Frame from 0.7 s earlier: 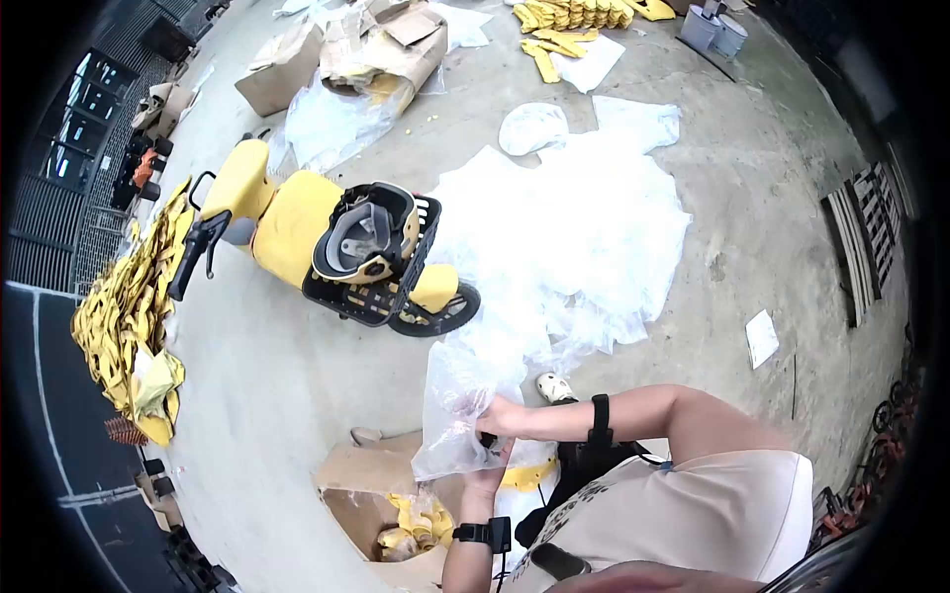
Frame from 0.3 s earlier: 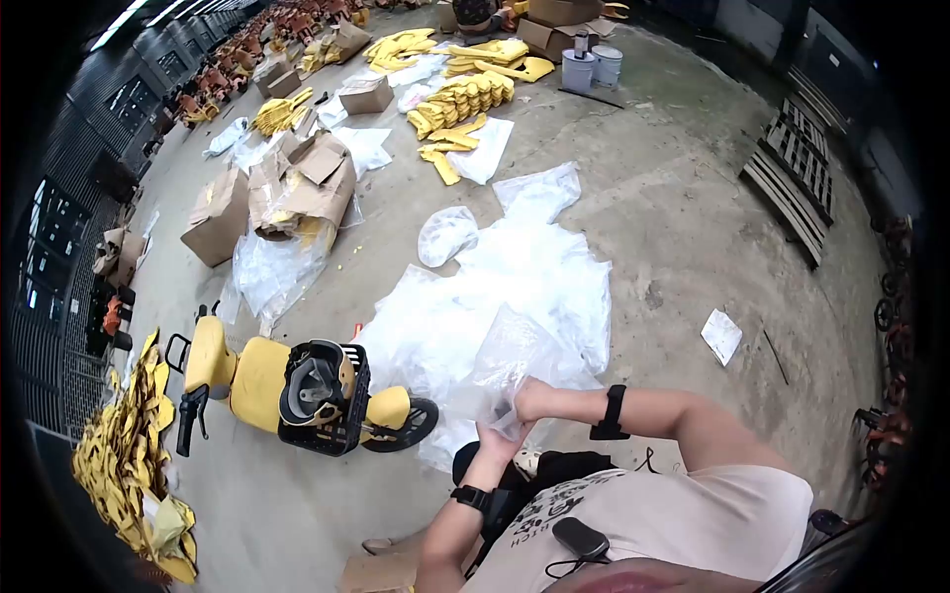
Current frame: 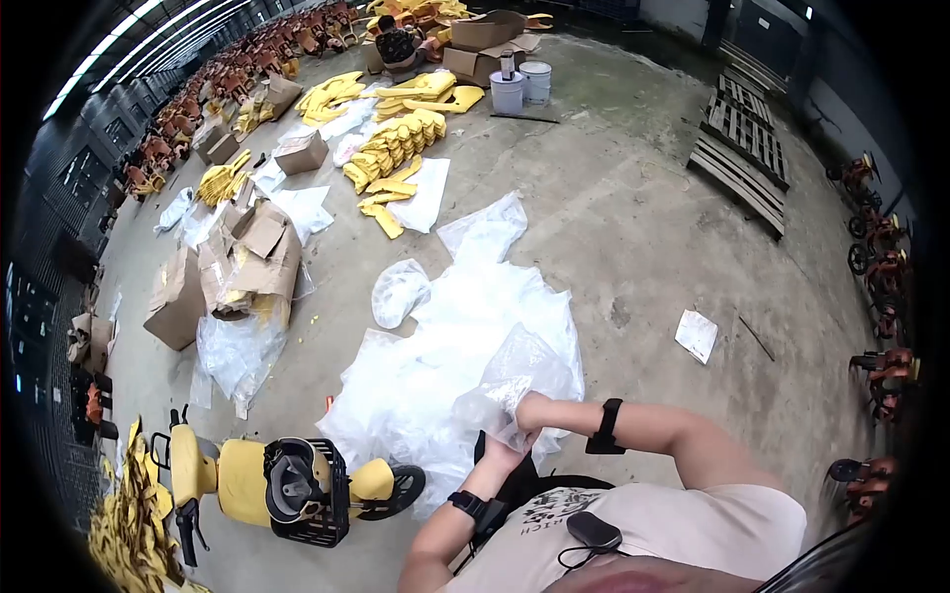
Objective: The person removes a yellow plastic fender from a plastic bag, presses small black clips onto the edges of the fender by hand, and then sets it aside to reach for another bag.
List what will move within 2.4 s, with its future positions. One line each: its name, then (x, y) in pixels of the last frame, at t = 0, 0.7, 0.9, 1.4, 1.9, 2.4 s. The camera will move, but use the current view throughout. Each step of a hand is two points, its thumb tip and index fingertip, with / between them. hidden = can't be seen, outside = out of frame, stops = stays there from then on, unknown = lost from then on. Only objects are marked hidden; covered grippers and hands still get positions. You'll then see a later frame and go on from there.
clear plastic bag: (512, 385) (556, 191) (569, 146) (541, 86) (555, 44) (567, 32)
left hand: (498, 407)/(519, 402) (543, 192)/(555, 197) (556, 145)/(565, 151) (534, 90)/(543, 92) (548, 45)/(554, 47) (561, 33)/(564, 36)
right hand: (515, 426)/(513, 417) (539, 214)/(538, 209) (551, 162)/(551, 161) (538, 87)/(535, 91) (545, 47)/(544, 48) (558, 31)/(558, 31)

